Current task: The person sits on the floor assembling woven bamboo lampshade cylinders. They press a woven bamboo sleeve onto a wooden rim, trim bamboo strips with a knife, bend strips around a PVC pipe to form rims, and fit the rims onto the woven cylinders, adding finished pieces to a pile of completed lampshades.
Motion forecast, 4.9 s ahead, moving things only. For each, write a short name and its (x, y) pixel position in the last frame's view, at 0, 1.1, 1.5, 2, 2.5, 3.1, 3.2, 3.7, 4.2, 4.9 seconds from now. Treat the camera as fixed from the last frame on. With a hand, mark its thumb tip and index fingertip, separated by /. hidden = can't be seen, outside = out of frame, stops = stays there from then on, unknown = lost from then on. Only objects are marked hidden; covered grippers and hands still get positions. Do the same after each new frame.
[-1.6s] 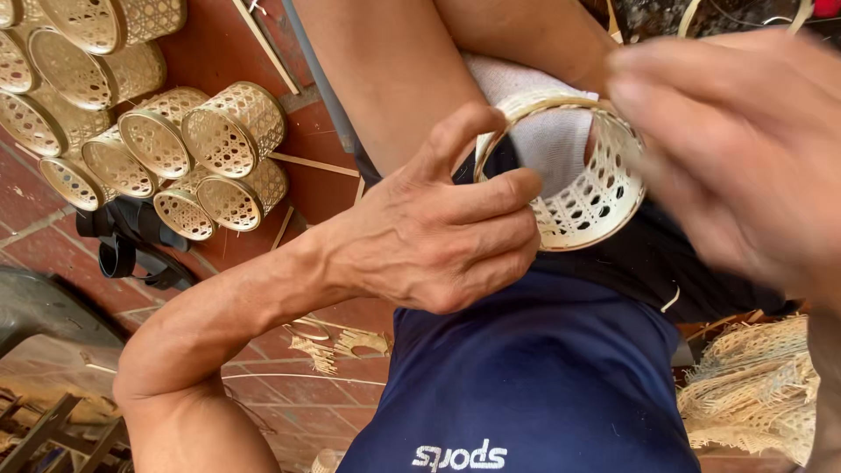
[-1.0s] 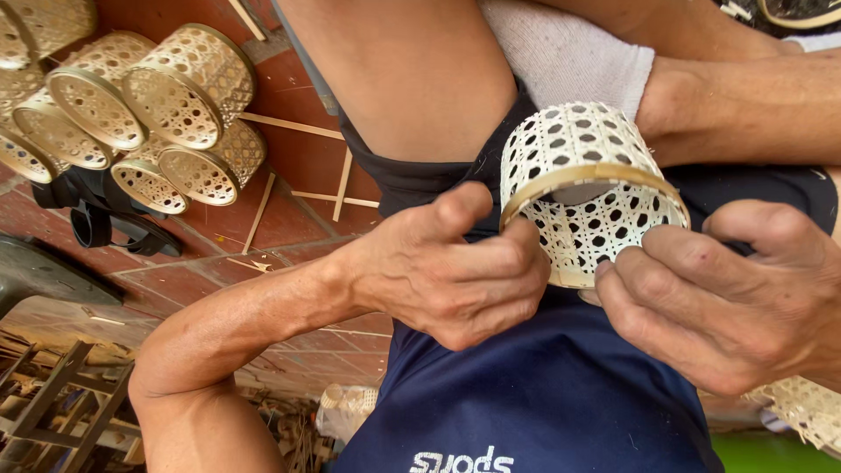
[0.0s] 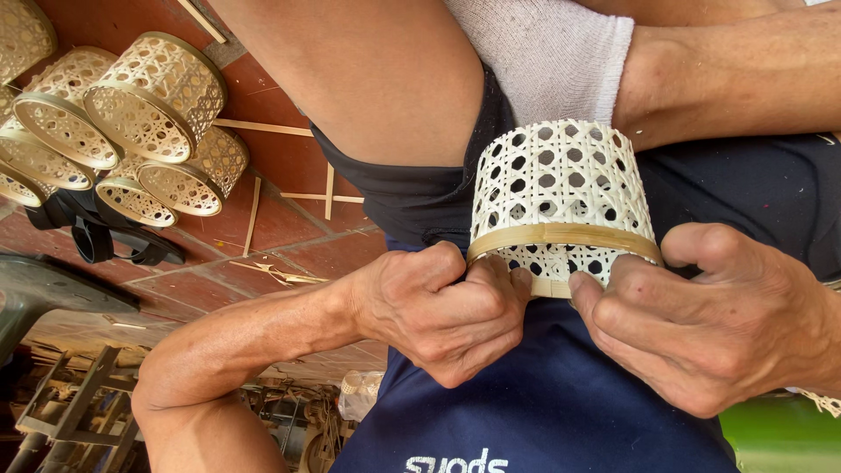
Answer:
woven bamboo cylinder sleeve: (562, 208) (565, 165) (553, 153) (543, 160) (537, 175) (549, 183) (548, 182) (547, 177) (577, 198) (621, 235)
left hand: (484, 305)/(502, 276) (551, 260)/(556, 235) (553, 253)/(557, 230) (541, 255)/(552, 238) (534, 273)/(560, 242) (517, 275)/(531, 249) (514, 273)/(524, 249) (506, 270)/(523, 243) (528, 200)/(493, 123) (570, 248)/(585, 177)
right hand: (612, 322)/(594, 287) (621, 238)/(622, 192) (613, 224)/(617, 184) (597, 228)/(597, 200) (616, 172)/(609, 105) (590, 254)/(617, 187) (604, 257)/(616, 193) (630, 242)/(622, 186) (562, 296)/(598, 268) (648, 207)/(651, 173)

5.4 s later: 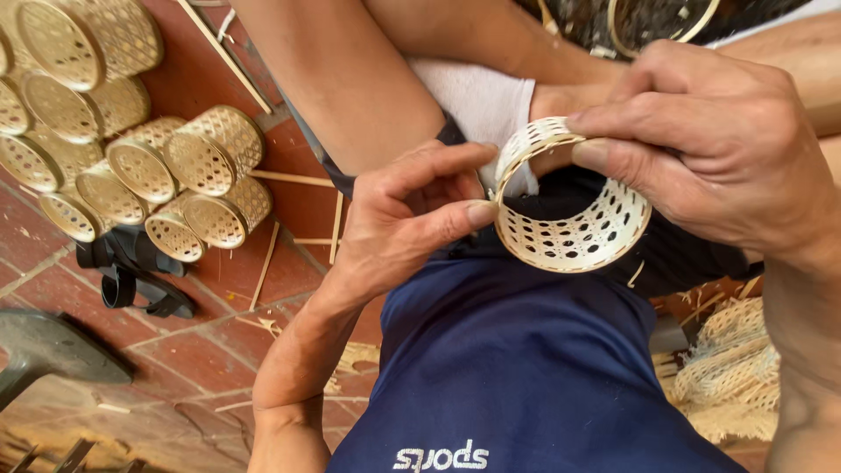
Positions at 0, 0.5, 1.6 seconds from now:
woven bamboo cylinder sleeve: (572, 197) (556, 104) outside
bamboo rim ring: (664, 16) (664, 16) outside
left hand: (483, 211)/(488, 159) (467, 137)/(486, 123) outside
right hand: (581, 157)/(579, 128) (666, 15)/outside outside

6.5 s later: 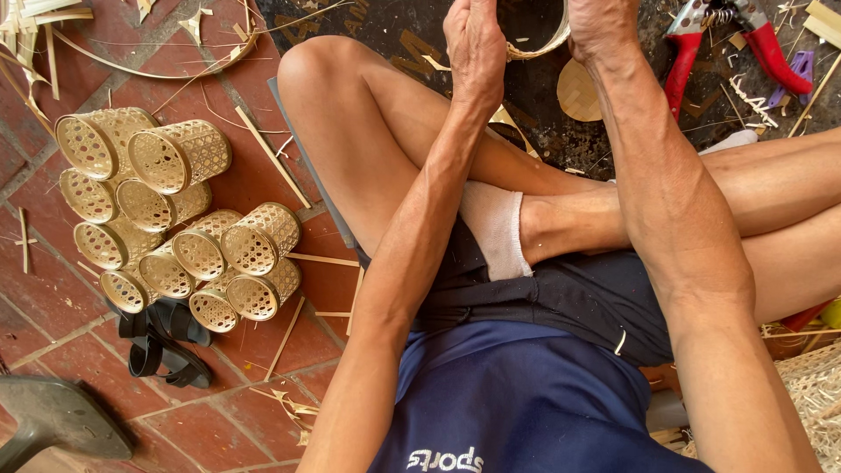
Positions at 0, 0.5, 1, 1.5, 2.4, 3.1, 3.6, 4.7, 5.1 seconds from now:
woven bamboo cylinder sleeve: (536, 24) (526, 6) (534, 3) outside outside (562, 3) stops
left hand: outside/(497, 8) outside outside (509, 35)/outside (527, 32)/(534, 10) outside outside (242, 73)/(237, 58) (254, 74)/(243, 54)

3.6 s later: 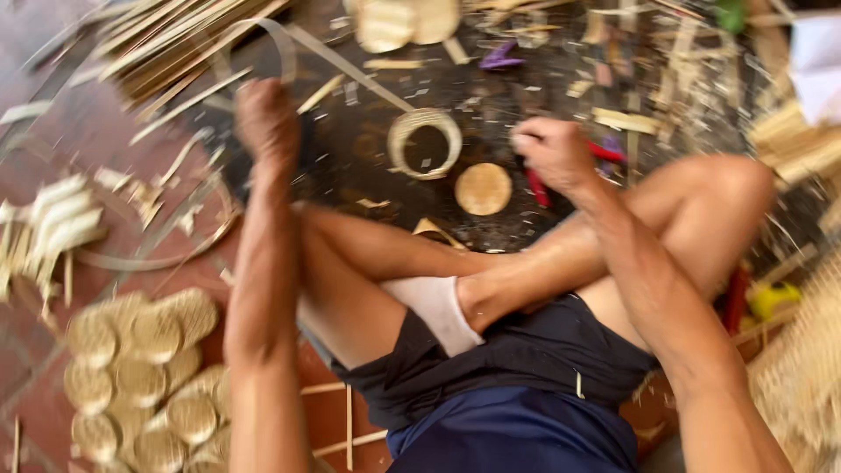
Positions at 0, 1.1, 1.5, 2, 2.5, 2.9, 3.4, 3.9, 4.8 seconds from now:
thin bamboo loop: (254, 63) (157, 190) stops
flat bamboo strip with reddish tip: hidden hidden outside (732, 185) (550, 219) (523, 263) (490, 234) (478, 253) (490, 242)
knife with red handle: hidden (733, 313) (733, 313) (737, 312) (740, 311) (743, 311) (710, 297) (539, 286) (537, 281)
left hand: (280, 81)/(285, 87) (227, 240)/(224, 231) (237, 238)/(228, 227) (342, 226)/(327, 200) (553, 210)/(556, 179) (465, 171)/(477, 152) (494, 226)/(482, 203) (483, 251)/(476, 238) (500, 243)/(495, 230)
right hand: (517, 136)/(514, 134) (784, 50)/(779, 45) (784, 101)/(781, 106) (726, 256)/(718, 236) (749, 253)/(744, 245) (760, 242)/(751, 230) (722, 311)/(685, 289) (548, 322)/(521, 266) (526, 283)/(501, 227)

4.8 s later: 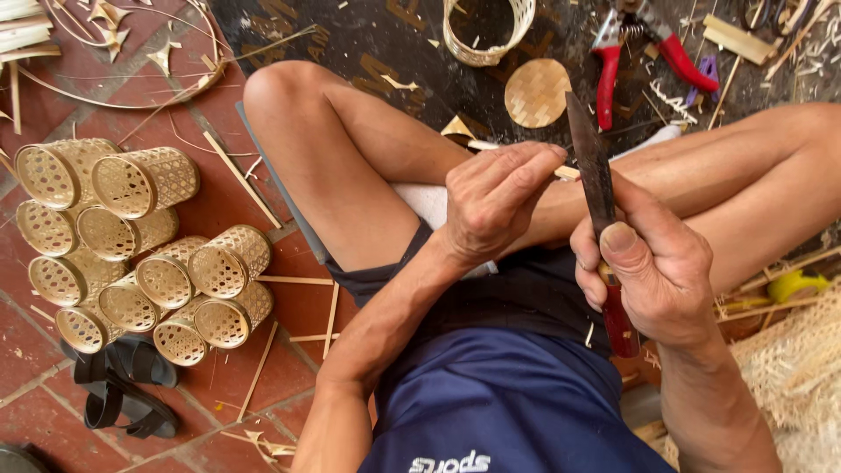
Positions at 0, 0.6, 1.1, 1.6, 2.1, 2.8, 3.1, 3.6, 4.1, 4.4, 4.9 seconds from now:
flat bamboo strip with reddish tip: (545, 166) (644, 153) (606, 134) (325, 272) (446, 159) (538, 73) (566, 64) (553, 115) (642, 198) (658, 242) (636, 277)
thin split bamboo sliver: hidden hidden hidden hidden (393, 6) (366, 21) stops
knife with red handle: (601, 223) (669, 203) (588, 192) (541, 217) (596, 159) (681, 69) (721, 27) stops
gray PVC pipe: (284, 191) (284, 191) (284, 191) (284, 191) (284, 191) (284, 191) (284, 165) (263, 141) (478, 115) (506, 144) (516, 191)
left hand: (555, 169)/(559, 151) (520, 155)/(522, 141) (523, 166)/(515, 136) (469, 232)/(438, 220) outside (327, 89)/(310, 67) (296, 169)/(281, 169) (298, 162)/(269, 138) (441, 180)/(475, 145) (469, 179)/(511, 185) (468, 229)/(513, 245)
right hand: (603, 224)/(576, 147) (672, 216)/(625, 153) (581, 192)/(564, 133) (510, 183)/(517, 123) outside (661, 26)/(630, 47) (701, 66)/(677, 79) (683, 104)/(659, 114) (832, 234)/(815, 235) outside (807, 326)/(803, 326)

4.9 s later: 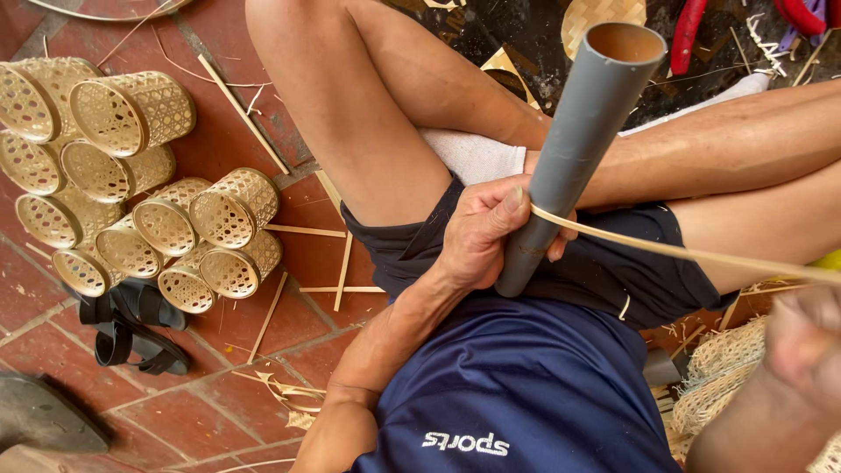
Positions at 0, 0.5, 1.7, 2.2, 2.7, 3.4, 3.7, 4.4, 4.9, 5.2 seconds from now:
flat bamboo strip with reddish tip: (683, 252) (687, 187) (591, 198) hidden hidden hidden hidden hidden hidden hidden
gray PVC pipe: (572, 151) (576, 153) (546, 134) (245, 171) hidden hidden hidden hidden hidden hidden
left hand: (513, 195)/(559, 214) (516, 225)/(563, 201) (528, 165)/(534, 169) (255, 154)/(269, 159) (264, 112)/(264, 119) (265, 41)/(236, 24) (440, 72)/(433, 43) (622, 67)/(644, 47) (601, 67)/(623, 22) (552, 105)/(564, 90)
right hand: outside outside/(836, 179) (651, 259)/(683, 236) outside outside outside outside outside/(836, 241) outside outside

